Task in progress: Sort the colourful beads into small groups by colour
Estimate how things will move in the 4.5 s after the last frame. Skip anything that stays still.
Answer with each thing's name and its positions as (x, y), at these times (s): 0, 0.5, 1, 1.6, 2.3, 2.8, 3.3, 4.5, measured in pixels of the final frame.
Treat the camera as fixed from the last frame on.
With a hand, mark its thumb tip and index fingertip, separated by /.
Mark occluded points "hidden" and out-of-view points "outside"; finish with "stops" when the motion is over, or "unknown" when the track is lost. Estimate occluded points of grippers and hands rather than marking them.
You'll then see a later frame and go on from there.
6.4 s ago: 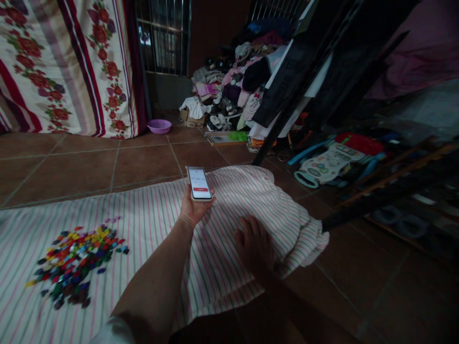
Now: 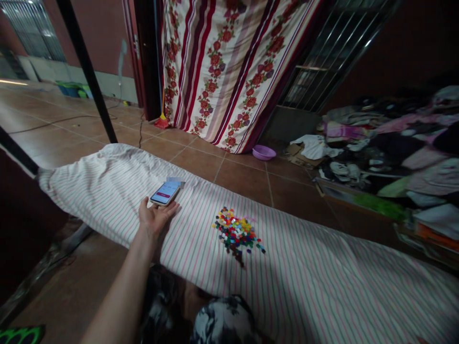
left hand: (149, 197)/(162, 196) (156, 219)/(165, 216) (219, 297)/(218, 278) (224, 286)/(213, 278) (231, 299)/(217, 280) (218, 295)/(213, 286) (235, 261)/(223, 226) (228, 219)/(228, 212)

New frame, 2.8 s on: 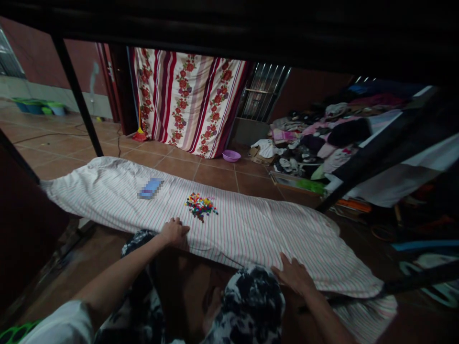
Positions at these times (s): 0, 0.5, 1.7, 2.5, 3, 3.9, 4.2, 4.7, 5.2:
left hand: (189, 235)/(186, 234) (201, 222)/(193, 204) (195, 199)/(197, 195) (204, 199)/(206, 195) (198, 202)/(202, 196) (198, 221)/(203, 216) (201, 216)/(205, 213) (206, 209)/(207, 209) (201, 206)/(202, 205)
right hand: (273, 267)/(282, 256) (228, 223)/(230, 217) (218, 202)/(213, 201) (213, 205)/(206, 196) (207, 204)/(200, 197) (210, 210)/(206, 206) (209, 208)/(204, 205) stops

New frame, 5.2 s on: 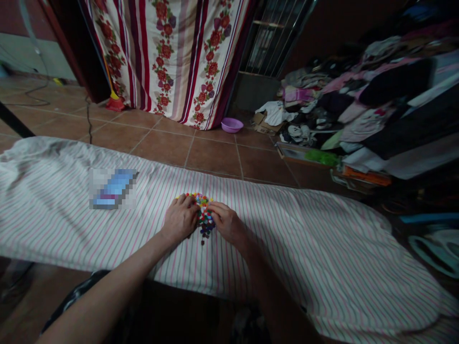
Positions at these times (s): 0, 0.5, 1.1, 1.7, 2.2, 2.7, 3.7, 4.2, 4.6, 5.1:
pile of colourful beads: (201, 214) (196, 214) (190, 210) (189, 206) (195, 211) (193, 212) (195, 214) (191, 211) stops
left hand: (197, 213)/(199, 210) (181, 219)/(185, 211) (215, 258)/(223, 243) (214, 228)/(216, 211) (183, 210)/(180, 191) (181, 210)/(187, 200) (191, 199)/(196, 191) (182, 216)/(192, 211) (181, 242)/(191, 237) (192, 231)/(200, 229)
right hand: (214, 212)/(204, 209) (221, 213)/(214, 209) (221, 203)/(211, 198) (224, 204)/(215, 200) (222, 206)/(214, 197) (205, 210)/(194, 200) (205, 206)/(195, 193) (202, 215)/(190, 210) (214, 219)/(202, 218) (213, 213)/(204, 210)

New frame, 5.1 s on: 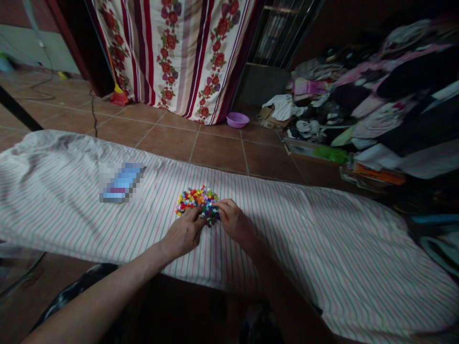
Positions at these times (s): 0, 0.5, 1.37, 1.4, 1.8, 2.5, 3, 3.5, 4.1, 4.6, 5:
small dark brown bead: hidden hidden hidden hidden hidden (219, 212) (241, 199) (248, 198) stops
left hand: (200, 227)/(208, 224) (199, 222)/(203, 224) (209, 219)/(211, 218) (210, 220)/(211, 218) (211, 216)/(213, 216) (208, 212)/(213, 212) (207, 214)/(212, 215) (208, 215)/(212, 217) (207, 215)/(212, 217) (206, 216)/(212, 219) (208, 225)/(211, 227)
right hand: (222, 209)/(212, 206) (219, 217)/(214, 217) (218, 217)/(216, 219) (218, 217)/(216, 219) (221, 216)/(219, 218) (223, 216)/(216, 214) (245, 202)/(238, 199) (250, 201)/(245, 195) (250, 204)/(243, 200) (251, 203)/(244, 197) (234, 203)/(228, 199)

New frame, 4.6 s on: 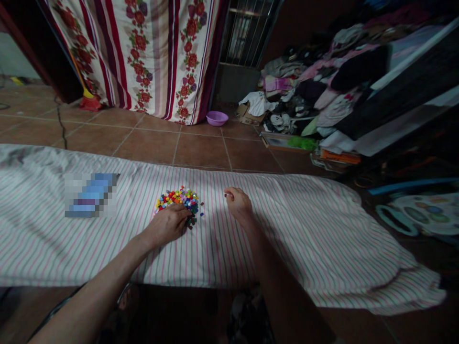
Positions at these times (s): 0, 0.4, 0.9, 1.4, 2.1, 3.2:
small dark bead: hidden hidden hidden hidden (189, 204) (227, 188)
left hand: (186, 217)/(192, 218) (188, 225)/(192, 226) (186, 226)/(191, 227) (180, 227)/(186, 227) (179, 225)/(186, 225) (187, 221)/(192, 223)
right hand: (230, 197)/(223, 192) (214, 200)/(207, 197) (203, 205)/(196, 203) (198, 206)/(188, 200) (191, 209)/(187, 205) (227, 193)/(223, 189)

